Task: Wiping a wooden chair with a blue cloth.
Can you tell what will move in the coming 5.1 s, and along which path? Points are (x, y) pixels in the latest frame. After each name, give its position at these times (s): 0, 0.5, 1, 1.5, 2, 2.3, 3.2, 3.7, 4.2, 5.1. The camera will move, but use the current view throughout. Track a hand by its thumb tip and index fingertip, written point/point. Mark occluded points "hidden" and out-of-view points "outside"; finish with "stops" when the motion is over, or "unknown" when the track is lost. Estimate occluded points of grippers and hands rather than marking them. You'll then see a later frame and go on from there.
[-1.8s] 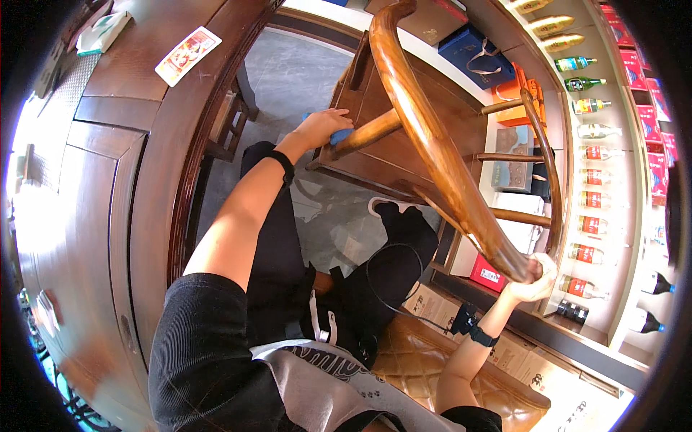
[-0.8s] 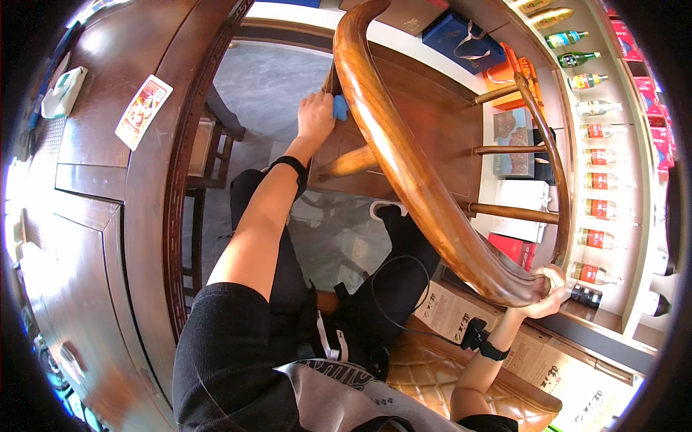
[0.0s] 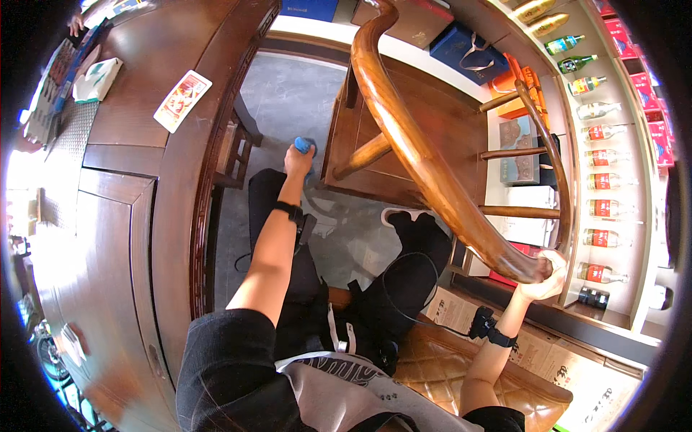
blue cloth: (304, 147) (482, 241) (369, 68) (368, 34) (459, 205) (366, 74) (396, 97) (467, 219) (367, 32) (539, 261)
left hand: (314, 148)/(299, 151) (484, 272)/(503, 223) (381, 71)/(382, 60) (372, 28)/(373, 31) (468, 196)/(468, 184) (370, 70)/(370, 55) (413, 101)/(398, 77) (470, 214)/(467, 193) (355, 22)/(354, 21) (523, 258)/(529, 248)
right hand: (560, 272)/(546, 253) (548, 249)/(543, 241) (554, 259)/(542, 243) (540, 242)/(543, 241) (537, 242)/(541, 241) (537, 247)/(539, 245) (545, 251)/(538, 244) (556, 259)/(540, 242) (543, 241)/(542, 236) (548, 234)/(540, 224)

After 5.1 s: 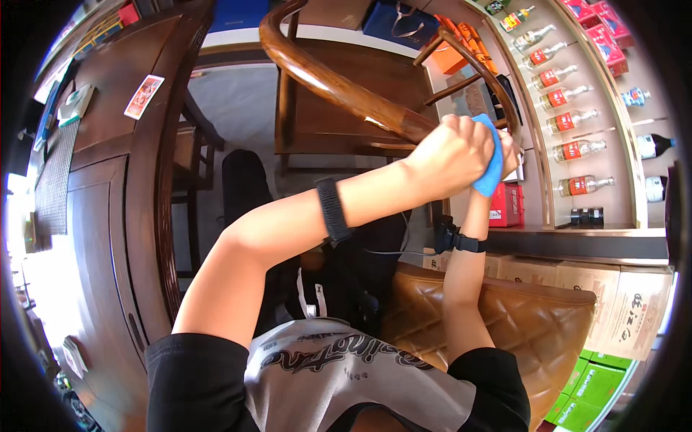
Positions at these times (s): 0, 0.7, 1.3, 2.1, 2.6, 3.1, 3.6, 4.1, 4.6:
blue cloth: (488, 154) (345, 95) (464, 134) (259, 55) (416, 129) (452, 143) (288, 61) (441, 137) (325, 86)
left hand: (470, 157)/(470, 144) (334, 151)/(351, 69) (448, 153)/(467, 129) (259, 80)/(273, 39) (402, 147)/(426, 108) (435, 157)/(447, 132) (294, 94)/(305, 46) (449, 147)/(459, 137) (315, 105)/(331, 68)
right hand: (496, 136)/(486, 133) (491, 132)/(478, 134) (484, 124)/(472, 127) (476, 121)/(467, 128) (482, 124)/(473, 134) (496, 136)/(481, 131) stops

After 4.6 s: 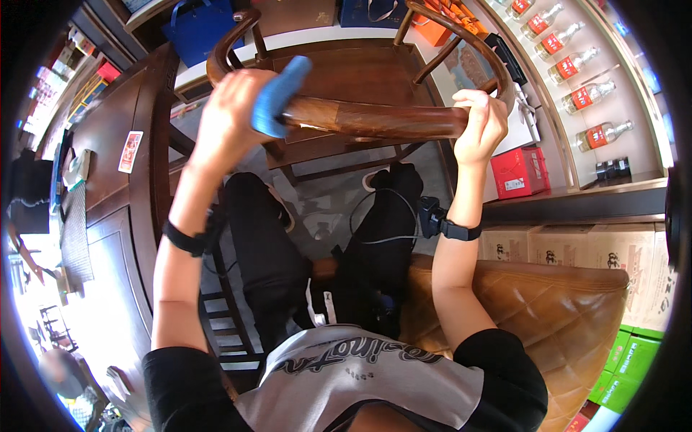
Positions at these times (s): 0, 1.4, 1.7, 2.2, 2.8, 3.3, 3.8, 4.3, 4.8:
blue cloth: (277, 97) (250, 80) (234, 67) (389, 120) (296, 101) (292, 96) (394, 112) (278, 92) (238, 57)
left hand: (275, 117)/(275, 78) (229, 68)/(245, 64) (210, 56)/(226, 54) (440, 108)/(417, 113) (278, 100)/(287, 79) (280, 79)/(280, 72) (460, 118)/(438, 115) (264, 88)/(273, 68) (218, 47)/(231, 46)
right hand: (478, 99)/(460, 97) (486, 106)/(464, 103) (478, 99)/(459, 100) (478, 98)/(458, 101) (483, 100)/(463, 100) (483, 98)/(462, 97) (486, 100)/(469, 98) (494, 104)/(474, 96) (482, 101)/(464, 98)

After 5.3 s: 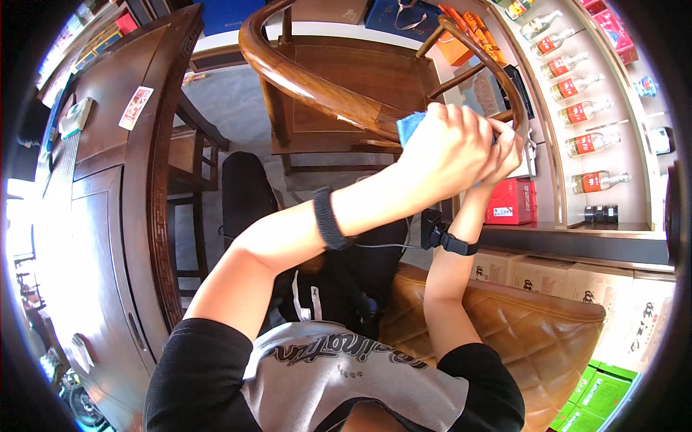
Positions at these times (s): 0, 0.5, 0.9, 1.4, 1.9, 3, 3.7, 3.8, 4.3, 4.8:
blue cloth: (416, 127) (376, 109) (257, 27) (322, 87) (452, 134) (267, 33) (457, 123) (460, 123) (345, 94) (266, 29)
left hand: (489, 147)/(466, 133) (363, 104)/(360, 83) (238, 17)/(250, 16) (308, 68)/(313, 61) (480, 151)/(470, 120) (255, 11)/(259, 21) (483, 143)/(475, 133) (483, 145)/(473, 136) (325, 87)/(333, 70) (242, 18)/(257, 17)

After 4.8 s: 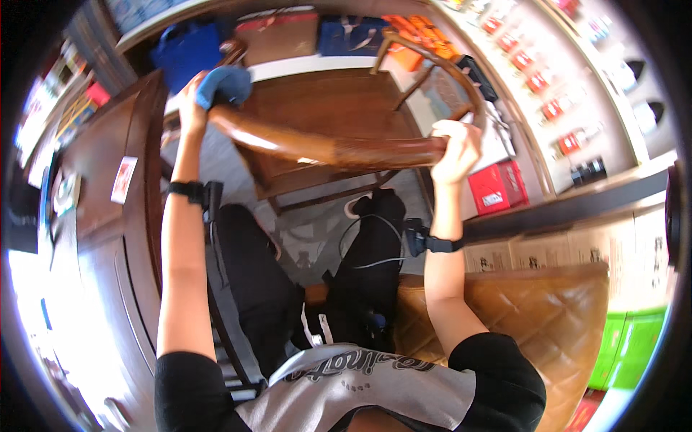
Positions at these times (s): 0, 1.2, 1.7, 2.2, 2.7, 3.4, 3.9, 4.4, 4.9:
blue cloth: (223, 85) (446, 125) (445, 124) (469, 106) (451, 77) (447, 73) (465, 113) (439, 130) (461, 106)
left hand: (199, 80)/(212, 75) (448, 167)/(451, 135) (392, 124)/(395, 115) (392, 141)/(393, 130) (387, 146)/(387, 130) (385, 148)/(382, 145) (397, 137)/(390, 144) (398, 142)/(392, 138) (384, 142)/(387, 131)
right hand: (457, 131)/(440, 130) (475, 174)/(467, 142) (421, 143)/(418, 130) (470, 107)/(463, 123) (460, 82)/(455, 91) (456, 80)/(447, 83) (470, 114)/(459, 119) (413, 140)/(411, 136) (464, 104)/(456, 113)

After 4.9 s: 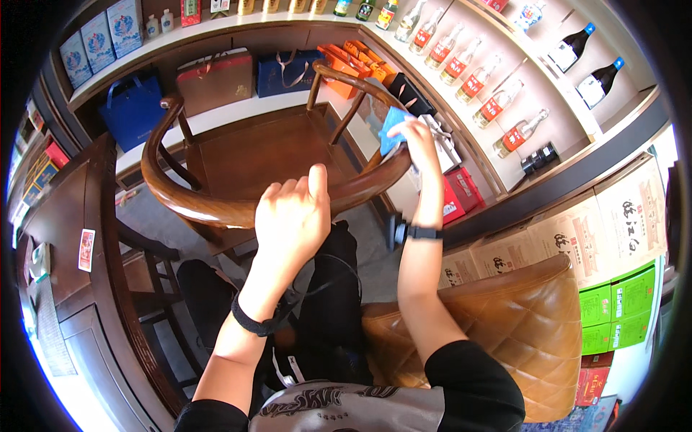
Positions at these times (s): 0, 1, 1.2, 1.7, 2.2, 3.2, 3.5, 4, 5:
blue cloth: (395, 130) (370, 157) (357, 162) (350, 212) (297, 208) (244, 199) (313, 184) (401, 143) (236, 194)
left hand: (314, 187)/(315, 176) (333, 180)/(322, 180) (334, 183)/(323, 177) (334, 177)/(327, 181) (207, 259)/(208, 242) (240, 293)/(244, 295) (241, 294)/(245, 296) (247, 292)/(250, 291) (245, 299)/(245, 300)
right hand: (397, 127)/(390, 137) (350, 173)/(346, 171) (354, 183)/(347, 163) (356, 163)/(349, 161) (273, 179)/(288, 185) (197, 224)/(201, 198) (314, 195)/(315, 176) (413, 128)/(402, 134) (179, 195)/(198, 193)

